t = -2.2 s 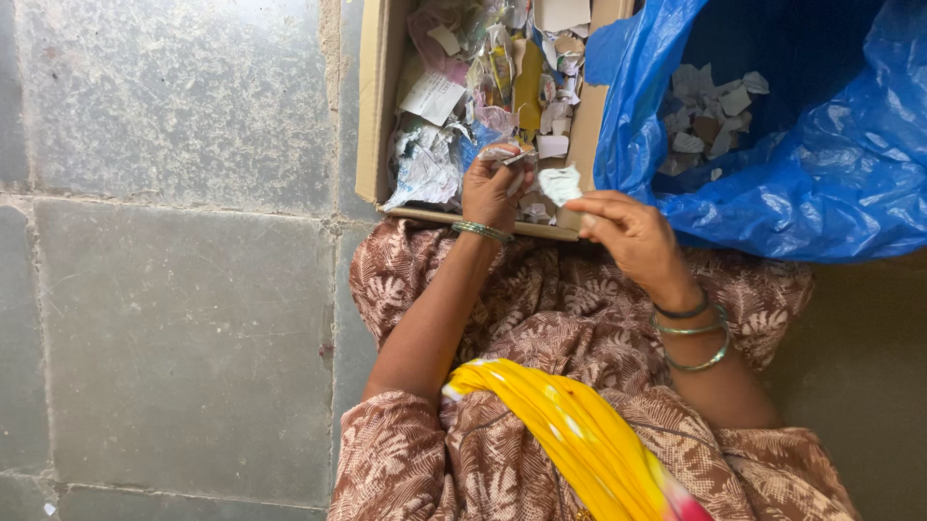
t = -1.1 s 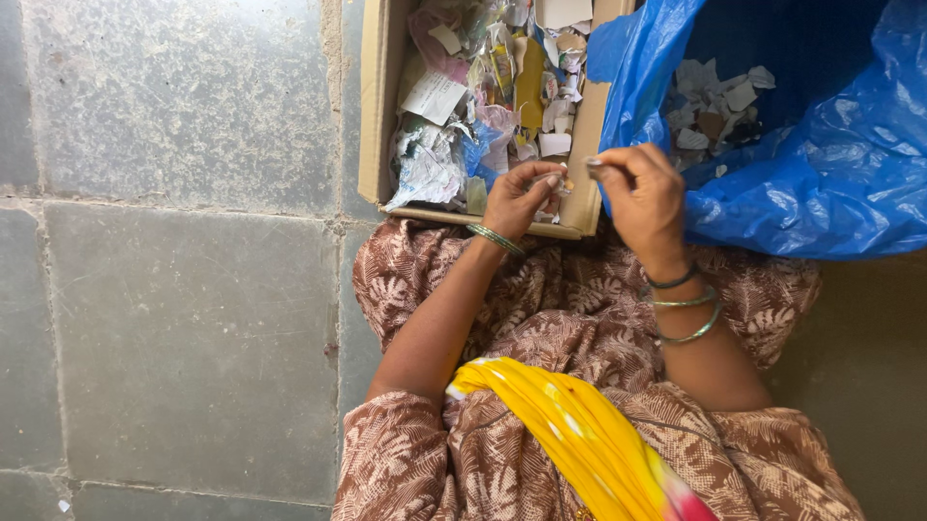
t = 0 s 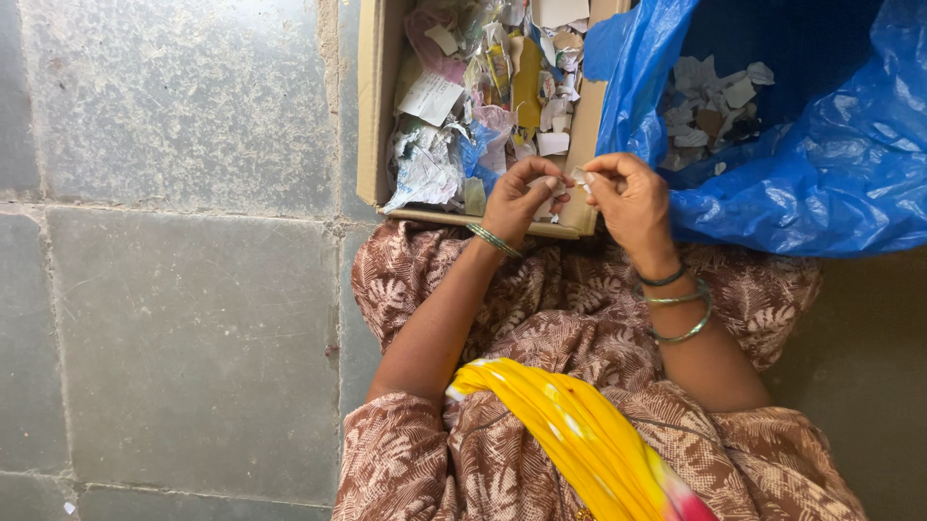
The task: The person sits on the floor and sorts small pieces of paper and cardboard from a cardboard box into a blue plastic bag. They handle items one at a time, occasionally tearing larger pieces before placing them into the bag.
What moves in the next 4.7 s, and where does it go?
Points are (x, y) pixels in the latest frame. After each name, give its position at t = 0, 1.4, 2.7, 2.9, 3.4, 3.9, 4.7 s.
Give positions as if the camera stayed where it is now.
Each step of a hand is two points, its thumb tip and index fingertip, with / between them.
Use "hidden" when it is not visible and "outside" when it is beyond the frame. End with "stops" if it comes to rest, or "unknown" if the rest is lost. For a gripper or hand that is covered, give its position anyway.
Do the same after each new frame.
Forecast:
handful of small paper scraps: (550, 190) (555, 185) (535, 179) (535, 178) (551, 190) (544, 203) (774, 115)
torn white paper piece: hidden hidden (559, 192) (587, 180) hidden hidden hidden
left hand: (553, 181)/(557, 176) (556, 179)/(561, 179) (541, 168)/(549, 157) (534, 171)/(543, 158) (544, 183)/(564, 157) (515, 159)/(558, 153) (520, 145)/(525, 125)
right hand: (590, 173)/(588, 170) (663, 146)/(670, 125) (572, 189)/(581, 166) (610, 179)/(620, 155) (576, 198)/(569, 164) (550, 198)/(546, 187) (783, 133)/(780, 117)

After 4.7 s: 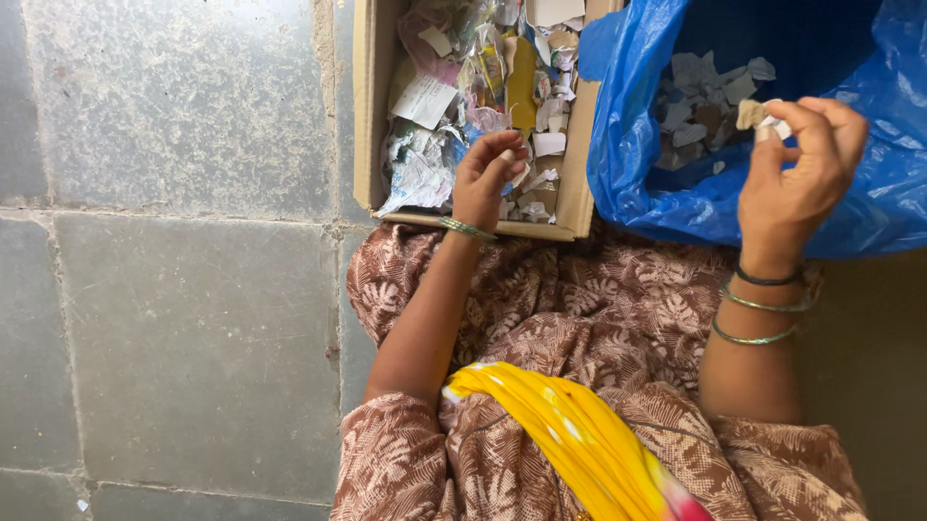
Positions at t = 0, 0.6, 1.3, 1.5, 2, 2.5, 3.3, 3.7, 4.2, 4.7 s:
handful of paper and card scraps: hidden hidden hidden hidden (555, 111) (524, 166) (526, 164) (531, 165) (547, 185) (557, 191)
left hand: (510, 150)/(515, 130) (566, 116)/(575, 92) (568, 131)/(573, 96) (570, 126)/(578, 103) (569, 114)/(553, 72) (532, 164)/(519, 147) (533, 159)/(520, 143) (530, 160)/(526, 142) (556, 173)/(557, 163) (556, 169)/(564, 162)
right hand: (770, 138)/(766, 122) (754, 181)/(782, 150) (695, 212)/(714, 170) (692, 213)/(708, 172) (680, 221)/(688, 183) (576, 193)/(576, 166) (599, 179)/(602, 149) (641, 160)/(653, 137) (581, 171)/(583, 153) (598, 170)/(595, 157)

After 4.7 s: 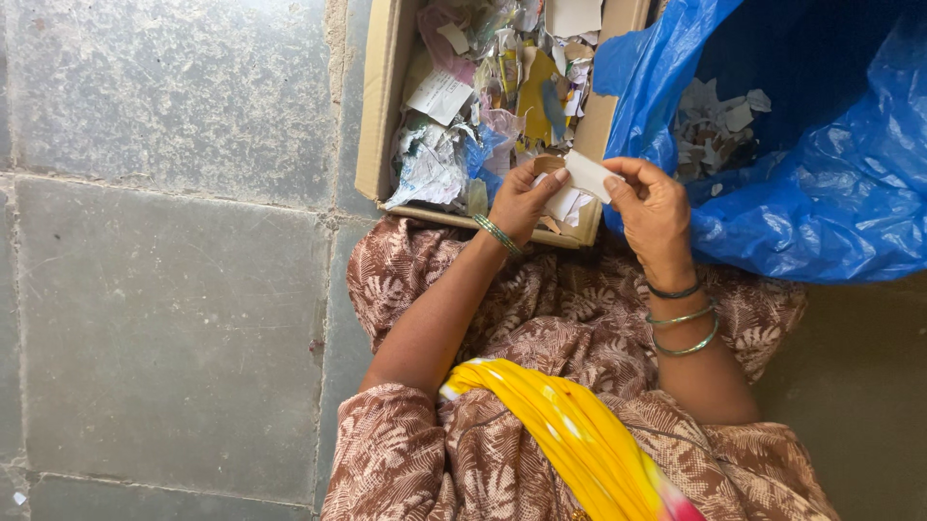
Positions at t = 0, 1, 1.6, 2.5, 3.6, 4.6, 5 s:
handful of paper and card scraps: (561, 197) (557, 201) (557, 206) (562, 188) (560, 202) (555, 186) (555, 178)
white and blue card piece: (589, 175) (732, 128) hidden hidden hidden hidden hidden
short white paper strip: hidden (579, 178) (747, 133) hidden hidden hidden hidden
left hand: (562, 175)/(569, 169) (567, 186)/(570, 182) (570, 188)/(574, 185) (577, 209)/(589, 200) (566, 180)/(576, 173) (556, 171)/(554, 168) (547, 165)/(550, 164)
right hand: (605, 179)/(603, 166) (742, 164)/(762, 136) (721, 174)/(727, 148) (619, 183)/(615, 168) (708, 153)/(711, 143) (569, 196)/(584, 170) (592, 192)/(601, 188)

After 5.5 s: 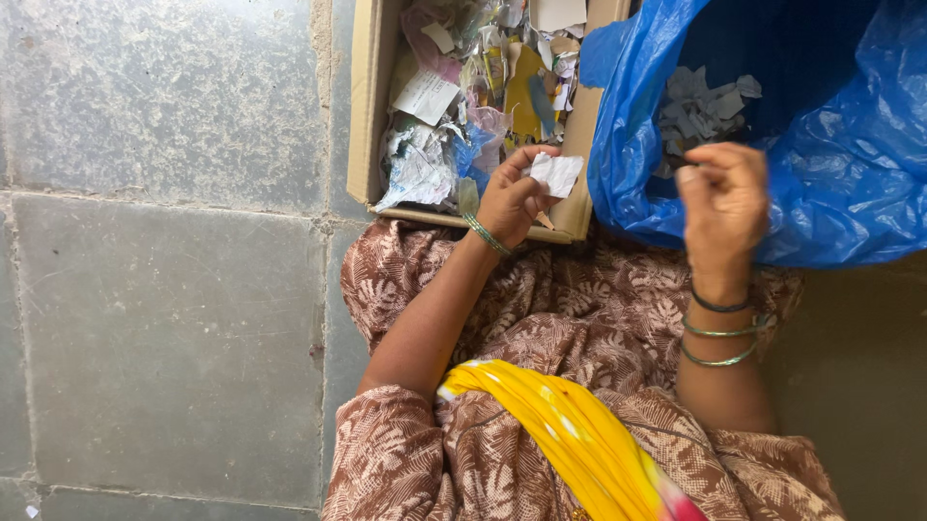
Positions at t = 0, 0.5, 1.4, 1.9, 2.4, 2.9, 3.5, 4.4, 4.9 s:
creased white paper scrap: (558, 174) (576, 170) hidden hidden hidden hidden hidden hidden hidden
tan paper scrap: hidden hidden hidden (570, 179) (575, 182) (749, 120) hidden hidden hidden
small white paper scrap: hidden hidden hidden hidden hidden (560, 172) (735, 125) hidden hidden
grey-white paper scrap: hidden hidden hidden hidden hidden hidden hidden (530, 172) (603, 180)
left hand: (544, 186)/(553, 153) (554, 174)/(555, 161) (563, 181)/(559, 161) (559, 179)/(554, 169) (557, 177)/(552, 173) (546, 166)/(546, 170) (531, 157)/(558, 149) (528, 172)/(538, 136) (536, 163)/(541, 117)
right hand: (687, 168)/(695, 155) (607, 192)/(596, 172) (583, 198)/(589, 178) (605, 190)/(615, 169) (581, 193)/(594, 172) (719, 158)/(729, 140) (708, 172)/(718, 146) (729, 159)/(725, 133) (614, 174)/(623, 164)

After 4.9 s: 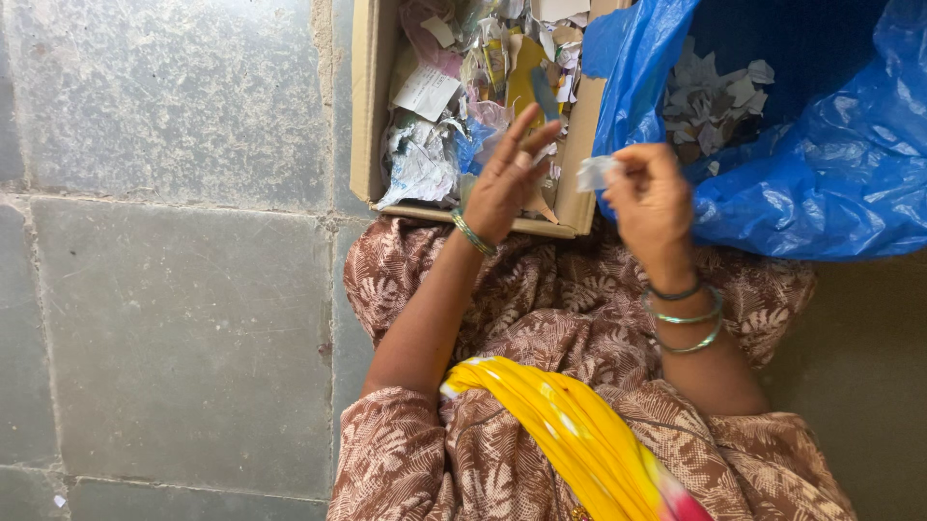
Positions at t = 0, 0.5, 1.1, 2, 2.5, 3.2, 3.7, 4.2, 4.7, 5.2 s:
bunch of brown cardboard and paper scraps: hidden hidden hidden (530, 154) (520, 153) (516, 155) (506, 155) (509, 156) (502, 149) (498, 144)
dark silver foil wrapper: hidden hidden hidden hidden hidden hidden (536, 132) (560, 130) (600, 125) (765, 107)
clear crinkled plastic strip: hidden hidden hidden hidden hidden (549, 106) (551, 111) (545, 109) (519, 104) (550, 115)
large wrinkled white paper piece: hidden hidden hidden hidden (553, 172) (554, 163) (534, 170) (539, 172) (535, 141) (529, 134)
left hand: (530, 158)/(535, 111) (542, 207)/(554, 202) (532, 214)/(526, 189) (518, 140)/(506, 138) (501, 157)/(490, 144) (510, 153)/(500, 145) (492, 156)/(481, 148) (491, 161)/(487, 142) (486, 155)/(478, 137) (479, 150)/(469, 135)
right hand: (610, 167)/(619, 156) (727, 183)/(751, 159) (689, 210)/(704, 177) (629, 214)/(627, 197) (554, 197)/(551, 164) (536, 195)/(537, 166) (551, 185)/(554, 148) (559, 178)/(559, 139) (591, 177)/(599, 135) (762, 160)/(806, 108)

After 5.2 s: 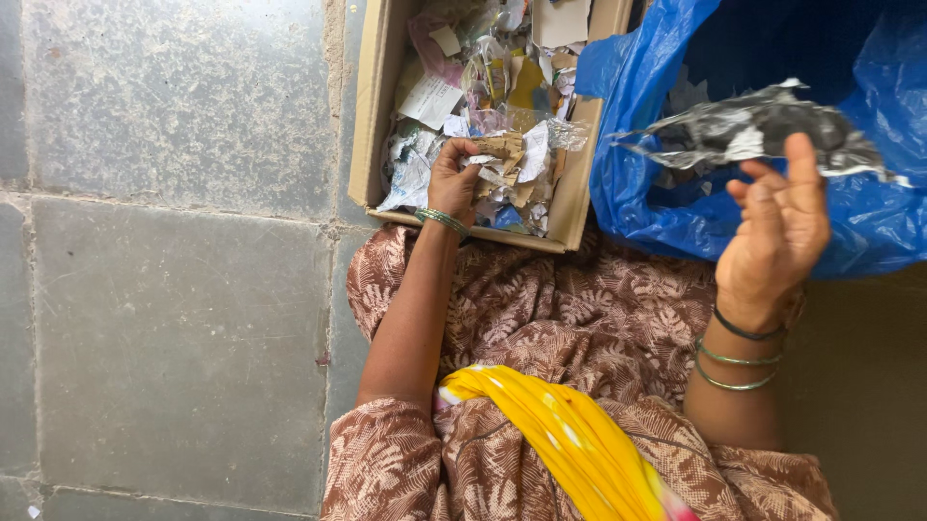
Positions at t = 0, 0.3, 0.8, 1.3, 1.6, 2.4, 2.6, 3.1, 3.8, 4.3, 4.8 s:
bunch of brown cardboard and paper scraps: (503, 159) (491, 150) (486, 145) (491, 145) (496, 150) (526, 161) (524, 161) (525, 162) (526, 162) (525, 163) (532, 175)
dark silver foil wrapper: (760, 133) (720, 132) hidden hidden hidden hidden hidden hidden hidden hidden hidden
clear crinkled plastic strip: (553, 133) (559, 133) (563, 133) (743, 103) (790, 133) hidden hidden hidden hidden hidden hidden
large wrinkled white paper piece: (533, 151) (516, 137) (514, 131) (517, 133) (524, 138) (564, 164) (570, 164) (747, 128) (704, 142) stops
narrow brown and white cardboard scrap: hidden hidden hidden hidden hidden hidden hidden (549, 193) (552, 195) (622, 176) hidden
off-white crumpled paper strip: hidden hidden hidden hidden hidden hidden hidden (558, 158) (560, 162) (554, 180) (562, 197)
left hand: (483, 165)/(474, 150) (469, 155)/(457, 141) (467, 157)/(455, 143) (468, 154)/(456, 141) (474, 154)/(465, 144) (511, 171)/(503, 156) (510, 167)/(501, 154) (509, 164)/(498, 151) (511, 168)/(501, 154) (511, 167)/(502, 156) (520, 172)/(511, 162)
right hand: (757, 183)/(798, 135) (703, 195)/(758, 146) (530, 159)/(556, 123) (707, 154)/(762, 108) (769, 158)/(794, 125) (581, 199)/(570, 177) (594, 193)/(581, 175) (749, 171)/(757, 140) (568, 211)/(564, 184) (638, 181)/(636, 172) (586, 201)/(579, 176)

